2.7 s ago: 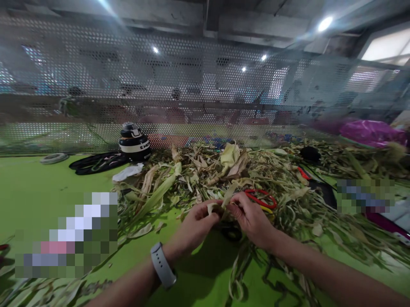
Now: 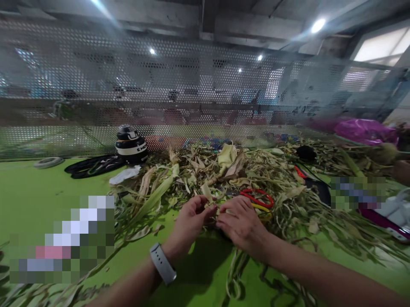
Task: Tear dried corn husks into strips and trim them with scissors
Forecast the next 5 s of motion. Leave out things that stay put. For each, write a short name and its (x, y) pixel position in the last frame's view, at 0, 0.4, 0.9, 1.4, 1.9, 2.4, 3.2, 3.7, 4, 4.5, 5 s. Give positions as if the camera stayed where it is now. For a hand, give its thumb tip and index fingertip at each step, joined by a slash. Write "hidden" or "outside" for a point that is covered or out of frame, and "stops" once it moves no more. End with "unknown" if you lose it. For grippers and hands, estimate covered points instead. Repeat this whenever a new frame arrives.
pale green corn husk strips: (212, 206) (216, 204) (220, 203) (217, 204) (216, 205) (217, 204) (219, 209) (220, 203) (219, 204) (218, 207) (219, 208)
left hand: (221, 205)/(215, 203) (220, 204)/(217, 204) (221, 209)/(219, 201) (222, 209)/(216, 200) (219, 209)/(218, 203) (217, 207)/(213, 203) (221, 214)/(222, 210) (214, 204)/(212, 206) (214, 203)/(212, 204) (223, 214)/(223, 213) (223, 213)/(224, 211)
right hand: (220, 223)/(218, 222) (220, 214)/(221, 210) (225, 206)/(224, 210) (223, 209)/(223, 215) (223, 210)/(221, 212) (223, 208)/(223, 209) (226, 205)/(226, 210) (233, 201)/(227, 190) (226, 211)/(219, 192) (224, 208)/(221, 209) (224, 206)/(223, 206)

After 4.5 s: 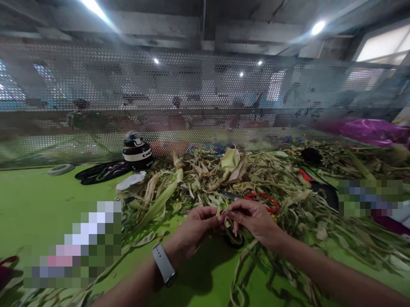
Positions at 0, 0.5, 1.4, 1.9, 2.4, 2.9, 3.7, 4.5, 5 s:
pale green corn husk strips: (222, 213) (222, 214) (225, 212) (226, 216) (227, 222) (227, 221) (225, 216) (226, 227) (235, 232)
left hand: (227, 220)/(226, 219) (226, 219)/(228, 217) (229, 219)/(228, 217) (234, 224)/(231, 222) (237, 229)/(234, 228) (236, 229)/(233, 226) (233, 225)/(226, 224) (238, 236)/(236, 239) (243, 243)/(243, 247)
right hand: (227, 215)/(225, 215) (227, 212)/(226, 212) (234, 216)/(231, 218) (233, 219)/(230, 221) (233, 223)/(229, 227) (232, 222)/(230, 213) (232, 217)/(230, 204) (227, 222)/(233, 225) (225, 217)/(230, 221)

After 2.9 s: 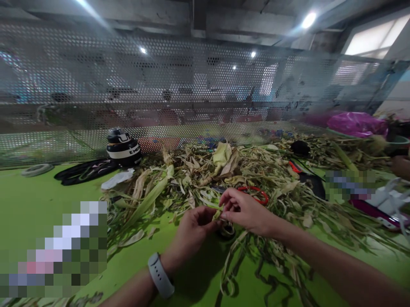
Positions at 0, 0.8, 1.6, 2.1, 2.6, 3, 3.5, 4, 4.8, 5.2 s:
pale green corn husk strips: (218, 215) (216, 210) (217, 221) (226, 225) (220, 217) (217, 203) (213, 205) (212, 203) (210, 199) (210, 203)
left hand: (227, 222)/(224, 219) (223, 218)/(217, 218) (228, 229)/(226, 232) (232, 235)/(233, 239) (227, 218)/(227, 225) (219, 209)/(220, 218) (215, 206)/(218, 213) (217, 205)/(215, 216) (211, 202)/(213, 199) (215, 204)/(218, 202)
right hand: (223, 216)/(221, 206) (223, 210)/(221, 197) (217, 216)/(224, 218) (216, 211)/(221, 215) (221, 200)/(230, 211) (229, 190)/(233, 192) (216, 210)/(217, 222) (217, 211)/(217, 222) (221, 202)/(228, 213) (211, 218)/(219, 229)

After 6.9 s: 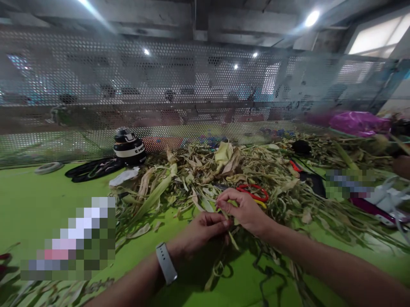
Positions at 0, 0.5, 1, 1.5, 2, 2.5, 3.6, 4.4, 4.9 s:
pale green corn husk strips: (227, 219) (221, 205) (223, 202) (221, 202) (211, 200) (211, 202) (217, 200) (215, 205) (220, 209)
left hand: (233, 223)/(228, 235) (223, 205)/(225, 211) (218, 203)/(221, 208) (215, 198)/(220, 202) (215, 199)/(217, 194) (212, 197)/(210, 194) (218, 202)/(220, 202) (226, 216)/(219, 206) (228, 223)/(224, 228)
right hand: (218, 202)/(219, 208) (222, 198)/(234, 210) (229, 183)/(230, 198) (237, 175)/(236, 179) (214, 216)/(220, 228) (215, 220)/(224, 229) (221, 203)/(224, 206) (219, 207)/(229, 219) (221, 206)/(229, 219)

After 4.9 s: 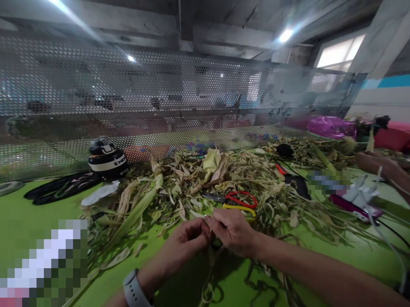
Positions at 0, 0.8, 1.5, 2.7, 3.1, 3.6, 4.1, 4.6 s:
pale green corn husk strips: (208, 223) (210, 228) (208, 214) (216, 231) (209, 223) (200, 208) (199, 215) (203, 217)
left hand: (216, 238)/(212, 243) (218, 232)/(217, 238) (207, 218)/(213, 221) (219, 235)/(217, 248) (214, 224)/(216, 226) (197, 209)/(205, 209) (199, 211)/(199, 211) (199, 220)/(202, 209)
right hand: (208, 219)/(218, 232) (207, 226)/(216, 227) (221, 184)/(224, 190) (210, 207)/(223, 221) (209, 211)/(226, 222) (224, 188)/(231, 201) (206, 236)/(220, 244) (212, 220)/(217, 228)

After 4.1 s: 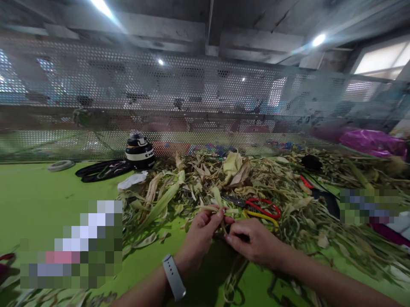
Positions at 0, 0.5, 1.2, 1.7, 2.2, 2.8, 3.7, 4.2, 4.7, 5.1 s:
pale green corn husk strips: (222, 216) (226, 218) (231, 214) (233, 215) (221, 213) (226, 213) (222, 213) (223, 220) (225, 216) (227, 215)
left hand: (225, 211)/(223, 212) (223, 220)/(226, 211) (221, 210)/(214, 193) (229, 215)/(230, 209) (221, 209)/(221, 206) (230, 223)/(237, 212) (221, 212)/(219, 208) (223, 232)/(233, 223) (223, 222)/(226, 214) (223, 221)/(227, 212)
right hand: (228, 238)/(243, 249) (234, 223)/(239, 232) (239, 203)/(242, 210) (238, 207)/(238, 212) (227, 218)/(227, 219) (233, 215)/(232, 216) (233, 219)/(227, 217) (232, 226)/(226, 225) (231, 216)/(232, 223) (229, 215)/(231, 220)

